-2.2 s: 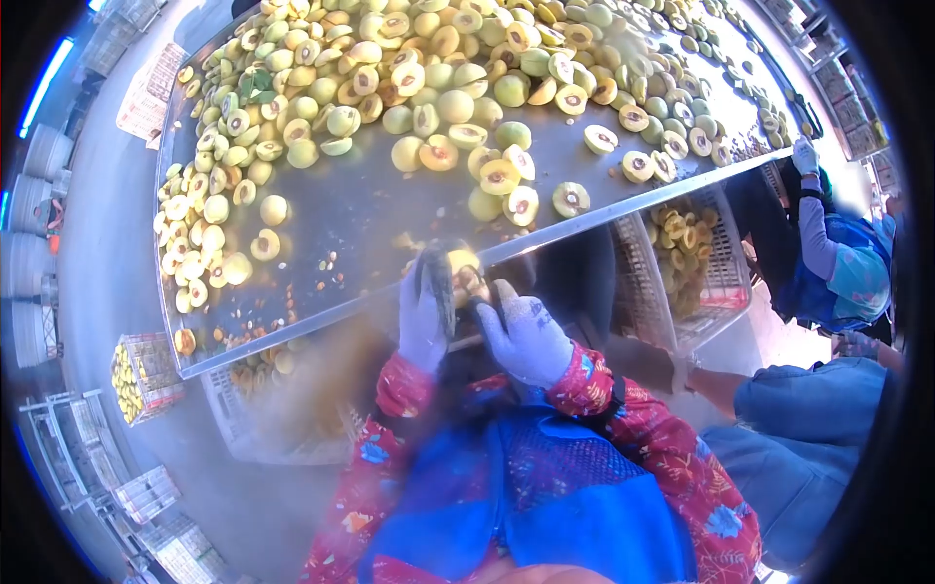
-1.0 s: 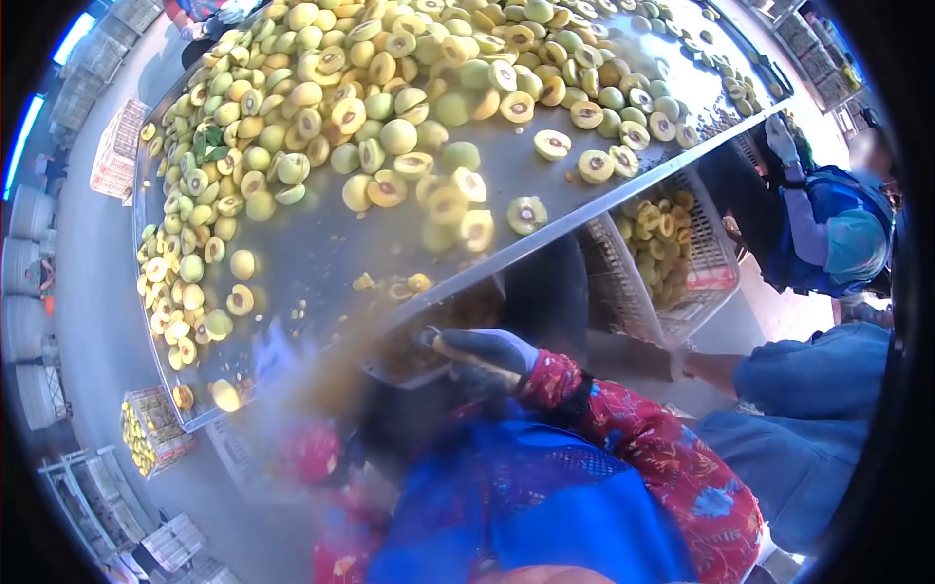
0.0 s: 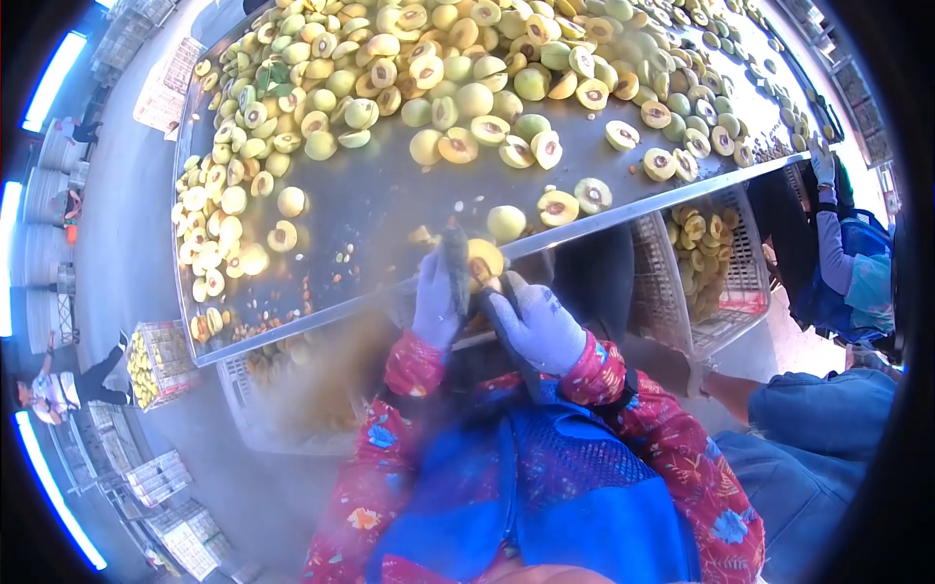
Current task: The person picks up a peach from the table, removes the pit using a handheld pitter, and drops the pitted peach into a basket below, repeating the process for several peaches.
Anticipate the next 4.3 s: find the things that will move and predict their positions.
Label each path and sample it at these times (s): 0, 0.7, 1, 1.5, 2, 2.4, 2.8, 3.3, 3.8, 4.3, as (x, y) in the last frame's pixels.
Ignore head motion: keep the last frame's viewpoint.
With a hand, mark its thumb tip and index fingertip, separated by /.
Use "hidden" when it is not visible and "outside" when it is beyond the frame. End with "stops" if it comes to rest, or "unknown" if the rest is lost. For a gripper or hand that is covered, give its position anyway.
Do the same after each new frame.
wooden-handled pitter: (494, 292) (493, 286) (502, 299) (519, 274) (493, 302) (502, 321) (503, 311) (460, 316) (439, 324) (441, 321)
yellow-green peach half: (505, 222) (505, 222) (505, 222) (475, 237) (477, 279) (485, 279) (484, 278) (282, 352) hidden hidden
small peach half: (215, 320) (215, 320) (215, 320) (215, 320) (215, 320) (215, 320) (215, 320) (215, 320) (227, 367) (244, 414)
left hand: (465, 261)/(454, 229) (329, 312)/(312, 308) (483, 234)/(446, 208) (461, 240)/(446, 215) (465, 272)/(455, 243) (467, 279)/(451, 249) (472, 271)/(478, 252) (303, 339)/(275, 329) (222, 303)/(205, 303) (218, 383)/(204, 374)
right hand: (481, 297)/(491, 292) (506, 293)/(497, 313) (509, 311)/(513, 305) (523, 293)/(521, 283) (484, 318)/(497, 312) (500, 301)/(492, 336) (510, 290)/(503, 324) (468, 298)/(459, 329) (438, 319)/(448, 339) (437, 317)/(442, 333)

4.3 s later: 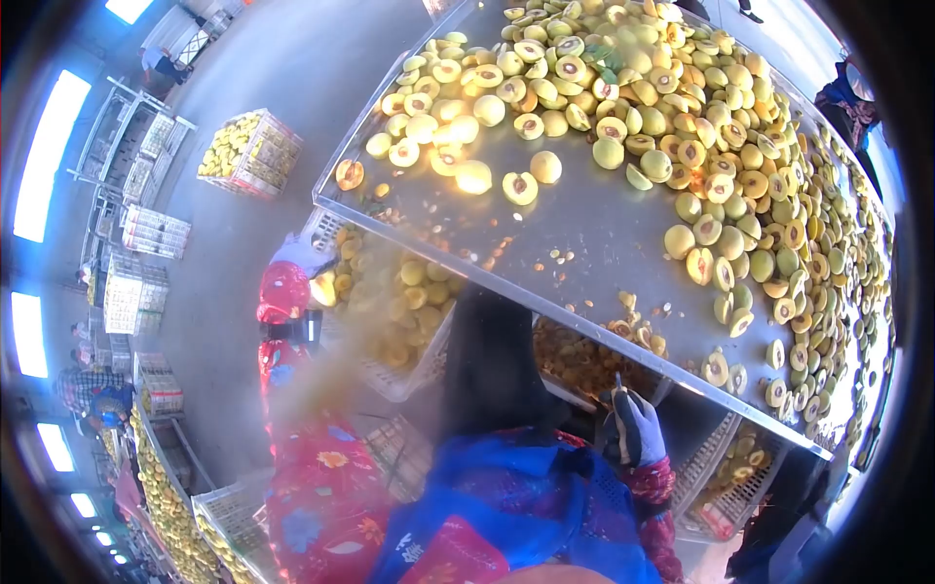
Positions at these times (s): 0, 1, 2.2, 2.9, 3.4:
wooden-handled pitter: (619, 394) (700, 396) (704, 446) (699, 417) (681, 392)
bunch of peach scraps: (636, 326) (655, 340) (650, 381) hidden hidden
yellow peach half: (700, 266) (700, 266) (700, 266) (702, 283) (670, 350)
left hand: (330, 244)/(318, 222) (670, 334)/(663, 306) (658, 408)/(665, 385) (706, 295)/(716, 257) (689, 332)/(692, 337)
right hand: (624, 390)/(607, 401) (699, 404)/(690, 399) (702, 453)/(696, 440) (697, 426)/(691, 417) (675, 405)/(685, 387)

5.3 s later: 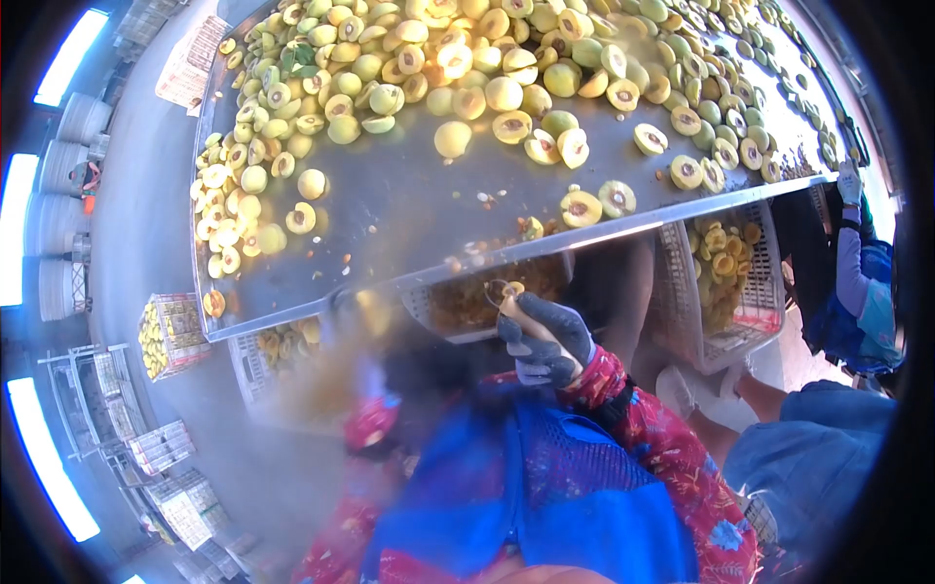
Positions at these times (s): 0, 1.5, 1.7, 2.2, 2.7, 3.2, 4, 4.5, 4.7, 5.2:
wooden-handled pitter: (523, 317) (510, 312) (518, 332) (531, 315) (533, 296) (553, 264) (537, 285) (511, 311) (507, 306) (505, 315)
yellow peach half: (453, 139) (495, 273) (505, 279) (420, 291) hidden hidden hidden hidden hidden hidden
yellow peach half: (511, 127) (511, 127) (511, 127) (511, 127) (520, 122) (523, 224) (499, 262) (490, 287) (494, 282) (488, 296)
left hand: (354, 301)/(353, 293) (467, 262)/(471, 249) (480, 261)/(482, 252) (377, 290)/(401, 280) (537, 146)/(511, 132) (521, 212)/(531, 208) (476, 260)/(491, 238) (498, 288)/(481, 258) (488, 283)/(483, 258) (504, 298)/(485, 263)
right hand: (529, 296)/(519, 329) (504, 313)/(493, 331) (512, 304)/(498, 334) (535, 291)/(525, 326) (547, 298)/(531, 324) (555, 279)/(551, 273) (526, 312)/(521, 306) (509, 328)/(506, 319) (502, 321)/(494, 319) (501, 340)/(501, 317)

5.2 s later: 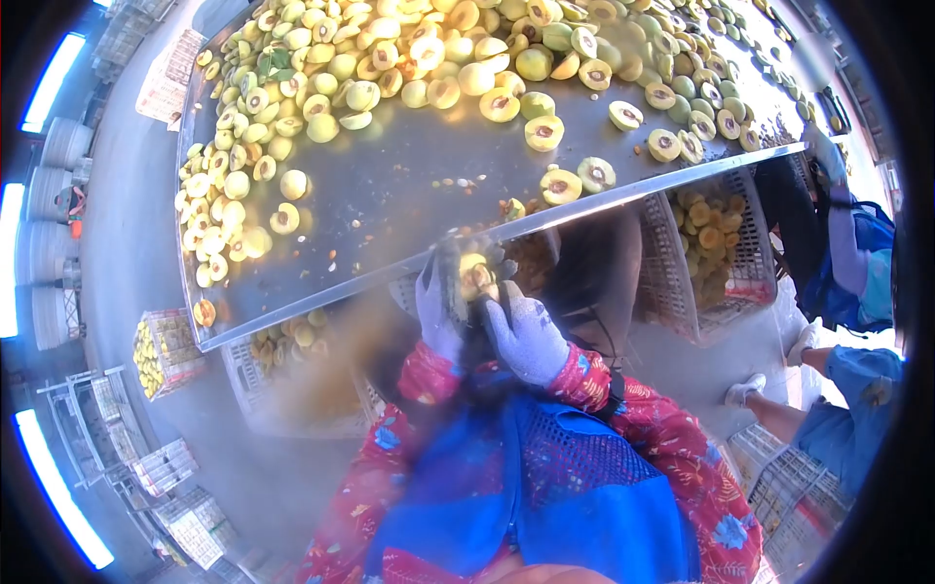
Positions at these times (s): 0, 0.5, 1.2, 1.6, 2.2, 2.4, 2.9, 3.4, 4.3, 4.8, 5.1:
wooden-handled pitter: (492, 293) (497, 290) (515, 292) (526, 293) (489, 315) (485, 336) (472, 323) (477, 305) (437, 295) (452, 320) (474, 297)
yellow peach half: (473, 274) (485, 269) (488, 277) (451, 295) (401, 319) hidden hidden hidden hidden hidden hidden
yellow peach half: (285, 219) (285, 219) (285, 219) (285, 219) (285, 219) (285, 219) (285, 219) (294, 215) (401, 283) (434, 280) (383, 296)
left hand: (489, 274)/(467, 241) (450, 257)/(462, 245) (463, 268)/(486, 257) (331, 306)/(334, 296) (374, 294)/(419, 285) (435, 318)/(442, 303) (313, 369)/(297, 367) (301, 212)/(284, 210) (374, 273)/(397, 258) (409, 274)/(423, 260) (378, 297)/(354, 277)
right hand: (490, 320)/(488, 297) (496, 304)/(486, 323) (503, 288)/(507, 321) (511, 275)/(499, 290) (483, 290)/(466, 325) (469, 302)/(460, 327) (463, 301)/(465, 334) (475, 292)/(473, 319) (434, 312)/(446, 298) (442, 299)/(440, 334) (480, 273)/(470, 314)

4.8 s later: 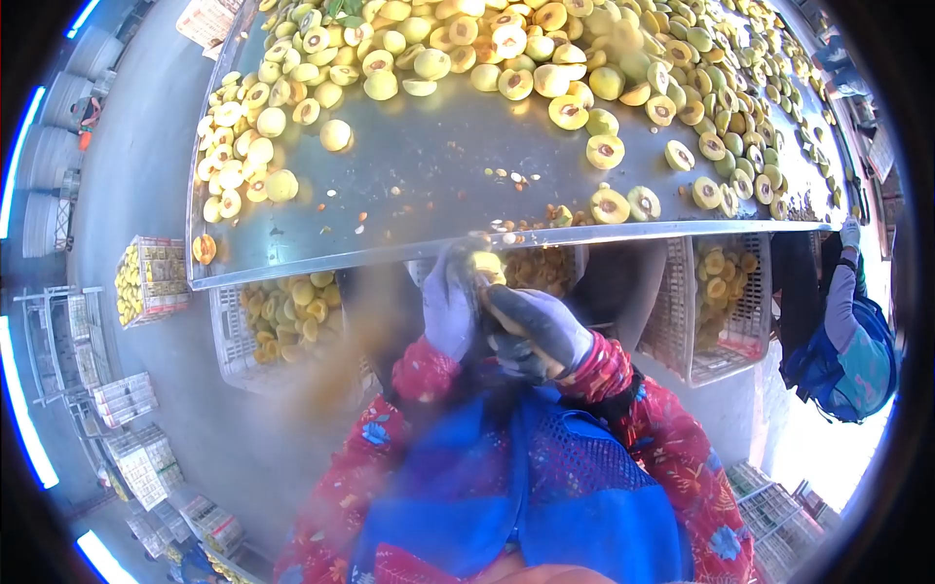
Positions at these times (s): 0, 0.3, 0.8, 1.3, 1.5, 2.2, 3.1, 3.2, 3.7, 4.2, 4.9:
wooden-handled pitter: (504, 314) (530, 296) (514, 294) (499, 256) (502, 266) (517, 273) (515, 286) (515, 287) (514, 293) (517, 297) (522, 305)
yellow peach half: (486, 269) (423, 272) hidden hidden hidden hidden hidden hidden hidden hidden hidden
pale yellow peach half: (336, 134) (336, 134) (337, 132) (457, 231) (473, 249) (481, 244) (496, 266) (497, 265) (505, 270) (514, 275) (429, 277)
left hand: (463, 257)/(476, 246) (419, 273)/(394, 246) (350, 137)/(321, 121) (405, 199)/(446, 204) (438, 224)/(471, 222) (461, 241)/(470, 222) (506, 273)/(488, 237) (502, 273)/(482, 240) (502, 266)/(498, 244) (494, 258)/(501, 246) (414, 261)/(412, 248)
right hand: (498, 291)/(489, 326) (539, 273)/(527, 313) (524, 278)/(510, 313) (498, 278)/(499, 261) (499, 288)/(502, 270) (512, 297)/(508, 285) (507, 303)/(512, 298) (507, 304)/(511, 298) (504, 315)/(505, 296) (533, 298)/(529, 329) (529, 291)/(508, 317)

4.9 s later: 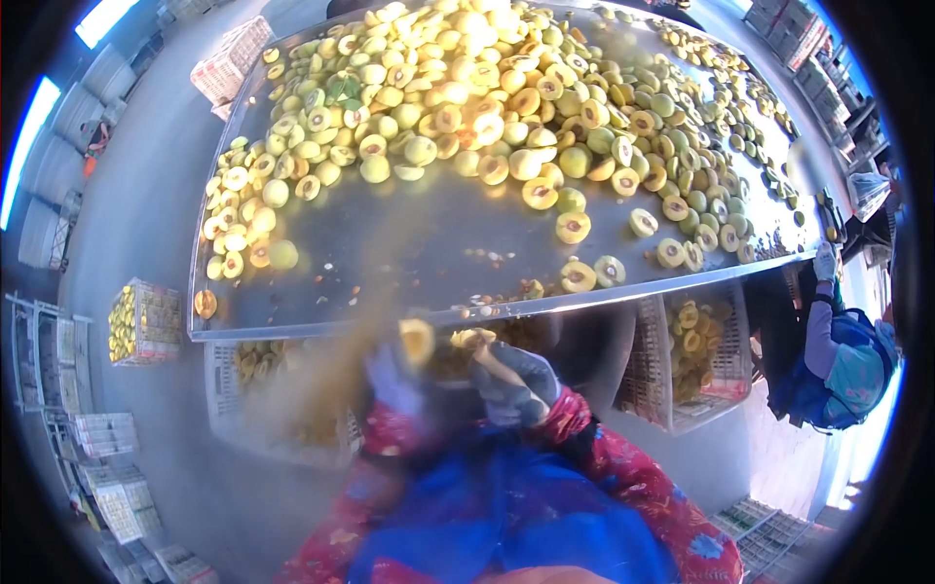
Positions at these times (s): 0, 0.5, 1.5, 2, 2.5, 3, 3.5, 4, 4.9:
wooden-handled pitter: (494, 364) (496, 345) (500, 309) (470, 338) (465, 354) (483, 356) (484, 378) (484, 362) (500, 332)
yellow-green peach half: (419, 150) (412, 140) (444, 305) (446, 327) (460, 330) (476, 337) (468, 337) (463, 346) hidden
yellow-green peach half: (409, 172) (425, 152) (428, 249) (428, 249) (428, 249) (428, 249) (428, 249) (428, 249) (450, 284)
yellow-green peach half: hidden hidden (498, 277) (538, 222) stops
left hand: (403, 328)/(401, 318) (419, 147)/(403, 133) (426, 312)/(435, 283) (430, 317)/(444, 306) (437, 332)/(430, 306) (452, 317)/(464, 309) (450, 323)/(462, 314) (440, 334)/(441, 331) (454, 288)/(446, 269)
right hand: (500, 351)/(482, 373) (497, 353)/(498, 350) (495, 284)/(493, 281) (474, 355)/(481, 337) (465, 364)/(467, 356) (475, 362)/(482, 371) (470, 366)/(469, 378) (477, 368)/(494, 363) (498, 347)/(501, 337)

